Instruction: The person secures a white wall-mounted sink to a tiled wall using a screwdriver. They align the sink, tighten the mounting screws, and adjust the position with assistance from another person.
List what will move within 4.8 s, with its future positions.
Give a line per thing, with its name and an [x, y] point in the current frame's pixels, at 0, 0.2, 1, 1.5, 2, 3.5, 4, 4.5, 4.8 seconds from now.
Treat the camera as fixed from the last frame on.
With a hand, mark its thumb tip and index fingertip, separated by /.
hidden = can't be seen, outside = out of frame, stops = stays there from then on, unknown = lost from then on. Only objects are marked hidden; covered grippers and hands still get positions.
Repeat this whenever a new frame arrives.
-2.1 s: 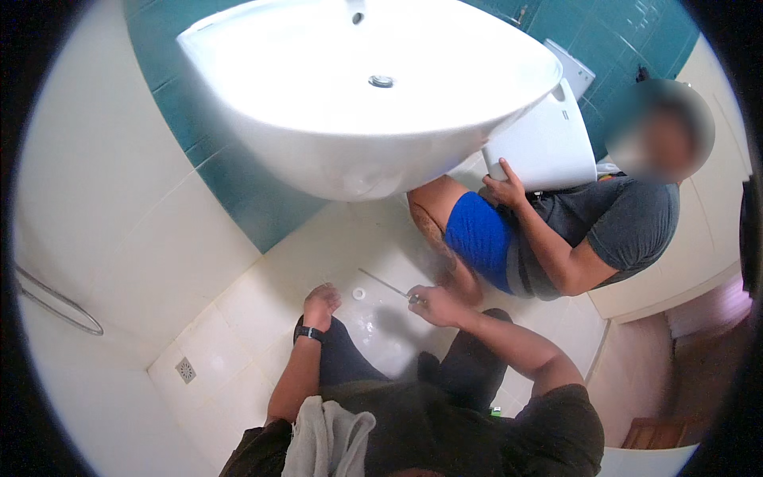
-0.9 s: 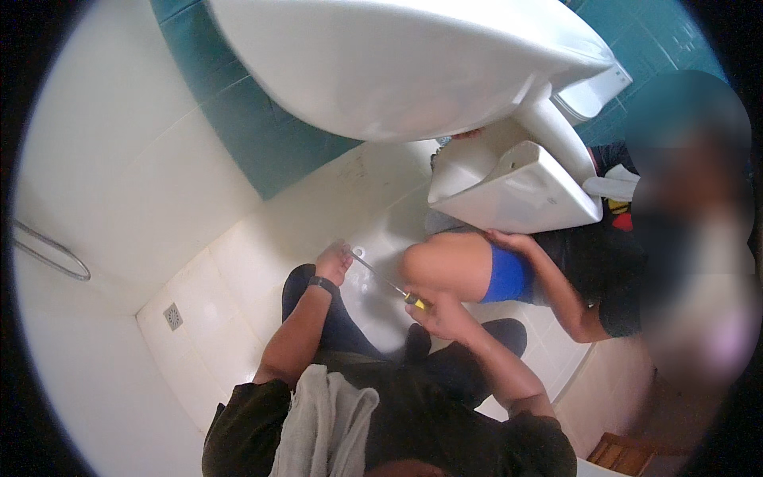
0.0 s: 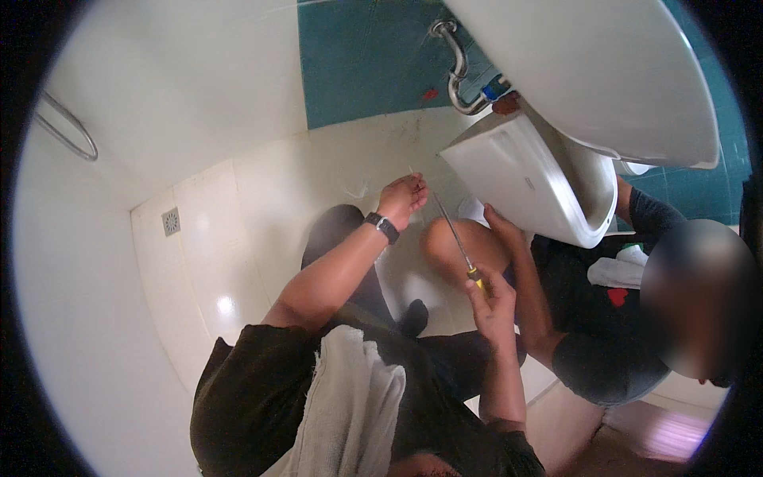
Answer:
yellow and black screwdriver: [467, 260] [472, 267] [476, 249] [483, 253] [477, 266] [513, 205] [512, 215] [506, 204] [508, 183]
white ceramic sink half-pedestal: [531, 176] [531, 176] [531, 176] [531, 176] [531, 176] [493, 168] [514, 169] [516, 181] [512, 170]
metal mounting screw: [412, 172] [421, 160] [438, 95] [450, 97] hidden hidden hidden hidden [497, 114]
left hand: [416, 178]/[421, 176] [426, 164]/[432, 167] [458, 94]/[456, 94] [466, 99]/[464, 99] [467, 97]/[460, 93] [491, 98]/[483, 84] [468, 133]/[461, 128] [460, 120]/[443, 115] [496, 109]/[483, 94]
right hand: [469, 282]/[475, 267] [473, 286]/[479, 271] [470, 276]/[479, 255] [477, 276]/[485, 259] [469, 288]/[476, 274] [506, 227]/[512, 215] [506, 237]/[510, 223] [500, 222]/[505, 209] [504, 206]/[513, 193]

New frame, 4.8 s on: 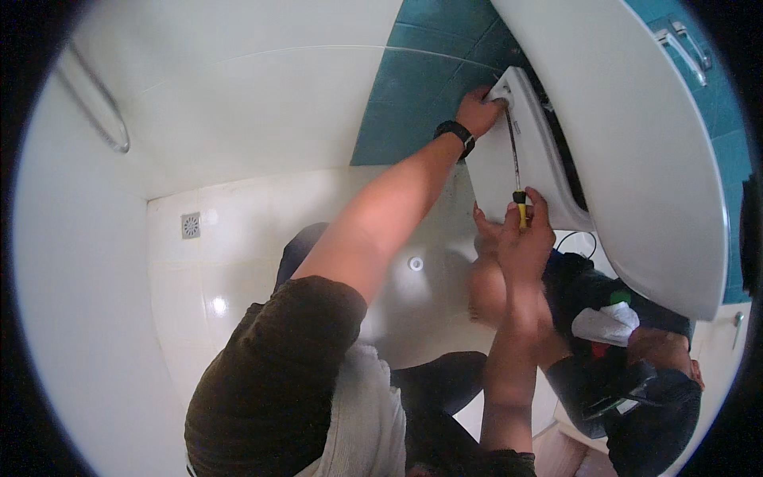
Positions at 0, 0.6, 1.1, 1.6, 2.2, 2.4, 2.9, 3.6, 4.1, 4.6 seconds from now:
yellow and black screwdriver: [519, 181] [521, 147] [521, 153] [523, 156] [527, 156] [525, 151] [529, 154] [542, 156] [542, 155] [545, 149]
metal mounting screw: [505, 101] [514, 80] [514, 80] [514, 80] [514, 80] [514, 80] [514, 80] [524, 82] [521, 77] [519, 73]
left hand: [505, 102]/[492, 89] [496, 98]/[501, 90] [492, 100]/[512, 86] [499, 97]/[519, 81] [501, 95]/[513, 82] [498, 93]/[512, 76] [504, 93]/[520, 77] [493, 113]/[490, 115] [470, 137]/[498, 152] [464, 134]/[493, 149]
right hand: [514, 209]/[525, 193] [519, 168]/[529, 161] [516, 172]/[526, 164] [519, 174]/[529, 167] [519, 174]/[533, 164] [519, 170]/[533, 161] [522, 173]/[536, 165] [535, 173]/[547, 170] [533, 176]/[548, 171] [536, 166]/[553, 165]

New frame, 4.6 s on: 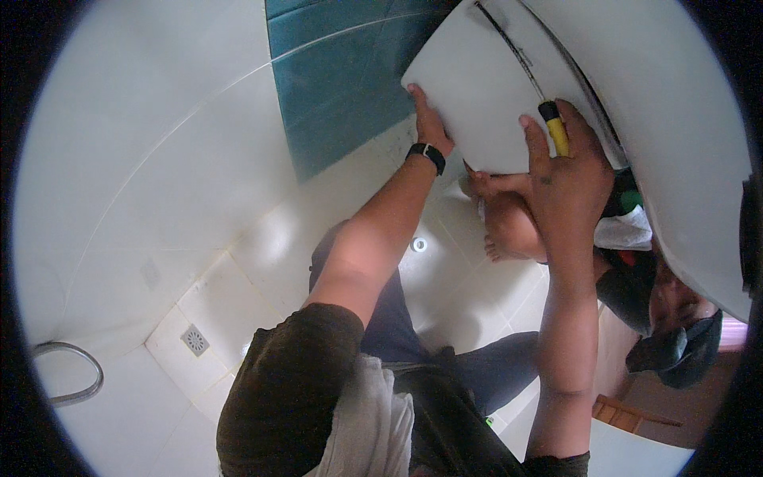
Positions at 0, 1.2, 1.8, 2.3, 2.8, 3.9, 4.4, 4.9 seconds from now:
yellow and black screwdriver: [541, 95] [530, 96] [524, 93] [518, 96] [512, 93] [507, 95] [513, 88] [521, 88]
left hand: [406, 86]/[440, 83] [404, 85]/[441, 82] [403, 81]/[440, 79] [404, 83]/[444, 81] [403, 85]/[441, 83] [421, 81]/[450, 83] stops
right hand: [539, 121]/[556, 112] [516, 114]/[533, 127] [530, 110]/[528, 124] [511, 119]/[523, 129] [507, 109]/[524, 121] [505, 120]/[516, 123] [528, 105]/[520, 112] [525, 125]/[536, 107]

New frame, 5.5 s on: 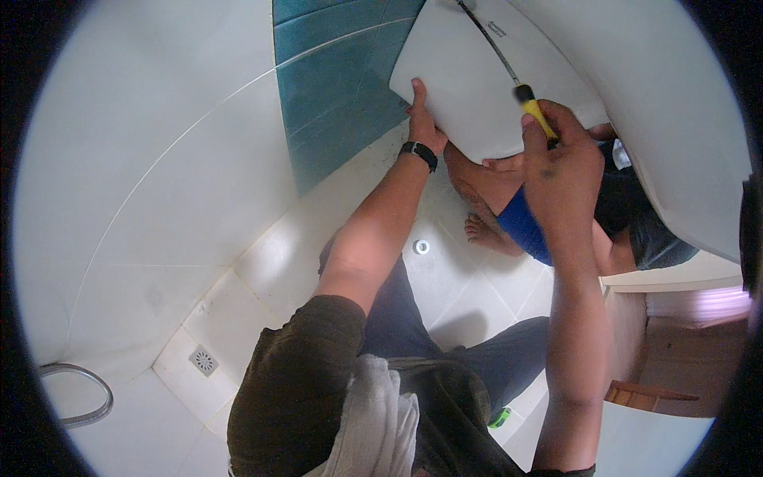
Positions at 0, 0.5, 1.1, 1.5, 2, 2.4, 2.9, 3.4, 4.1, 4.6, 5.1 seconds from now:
yellow and black screwdriver: [516, 80] [519, 75] [522, 72] [526, 74] [529, 72] [525, 71] [526, 74] [522, 72] [528, 64] stops
right hand: [531, 121]/[538, 104] [534, 118]/[546, 108] [535, 116]/[552, 103] [544, 114]/[558, 99] [534, 113]/[555, 98] [540, 119]/[555, 105] [536, 112]/[555, 103] [535, 113]/[545, 102] [530, 116]/[551, 93] stops

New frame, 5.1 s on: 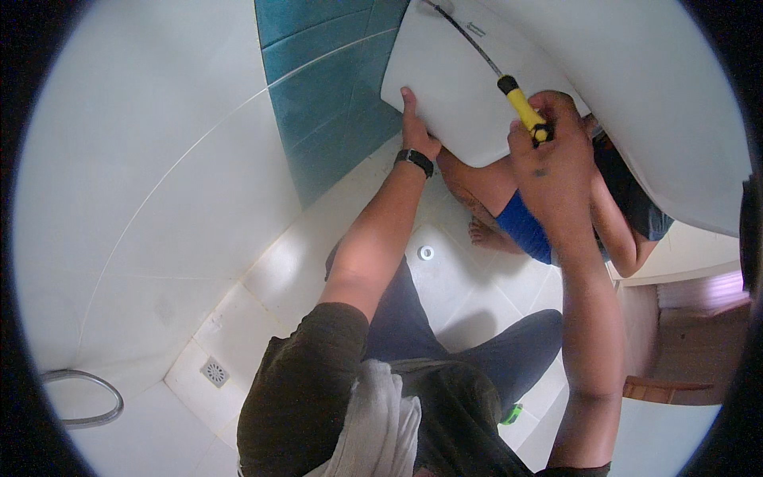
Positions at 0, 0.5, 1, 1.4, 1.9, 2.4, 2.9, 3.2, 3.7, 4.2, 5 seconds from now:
yellow and black screwdriver: [498, 72] [499, 73] [502, 66] [496, 74] [497, 70] [500, 70] [492, 69] [500, 67] [507, 65] [500, 64] [503, 87]
white ceramic sink half-pedestal: [472, 81] [473, 82] [474, 83] [474, 84] [472, 81] [473, 82] [470, 80] [475, 78] [475, 82] [473, 81] [478, 96]
right hand: [518, 116]/[526, 94] [514, 114]/[531, 89] [516, 108]/[534, 89] [510, 131]/[516, 118] [516, 112]/[526, 105] [511, 120]/[526, 93] [502, 128]/[522, 94] [508, 105]/[520, 85] [519, 110]/[532, 89] [514, 102]/[522, 75] [515, 133]/[523, 101]

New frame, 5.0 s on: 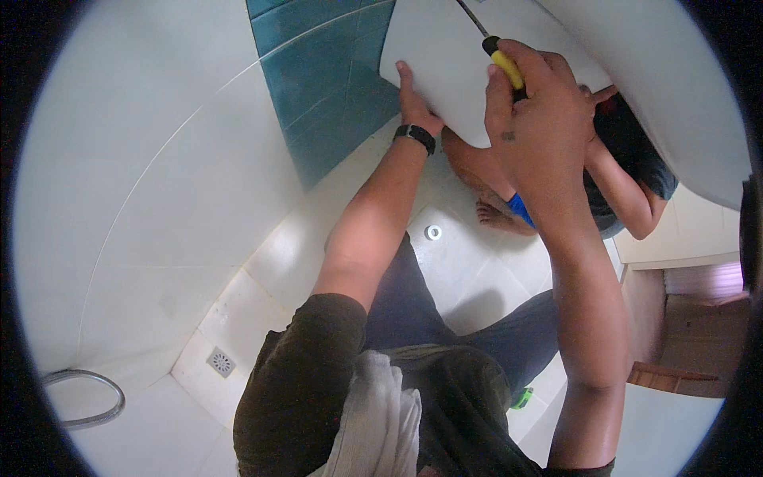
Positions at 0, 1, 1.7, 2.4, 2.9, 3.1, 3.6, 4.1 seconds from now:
yellow and black screwdriver: [485, 35] [506, 31] [507, 32] [504, 34] [504, 29] [499, 30] [514, 36] [535, 200]
white ceramic sink half-pedestal: [471, 62] [479, 59] [488, 55] [487, 56] stops
right hand: [501, 79]/[508, 48] [524, 69]/[533, 48] [516, 69]/[528, 43] [519, 74]/[526, 45] [521, 64]/[518, 40] [518, 64]/[517, 39] [532, 74]/[530, 48] [536, 217]/[541, 195]

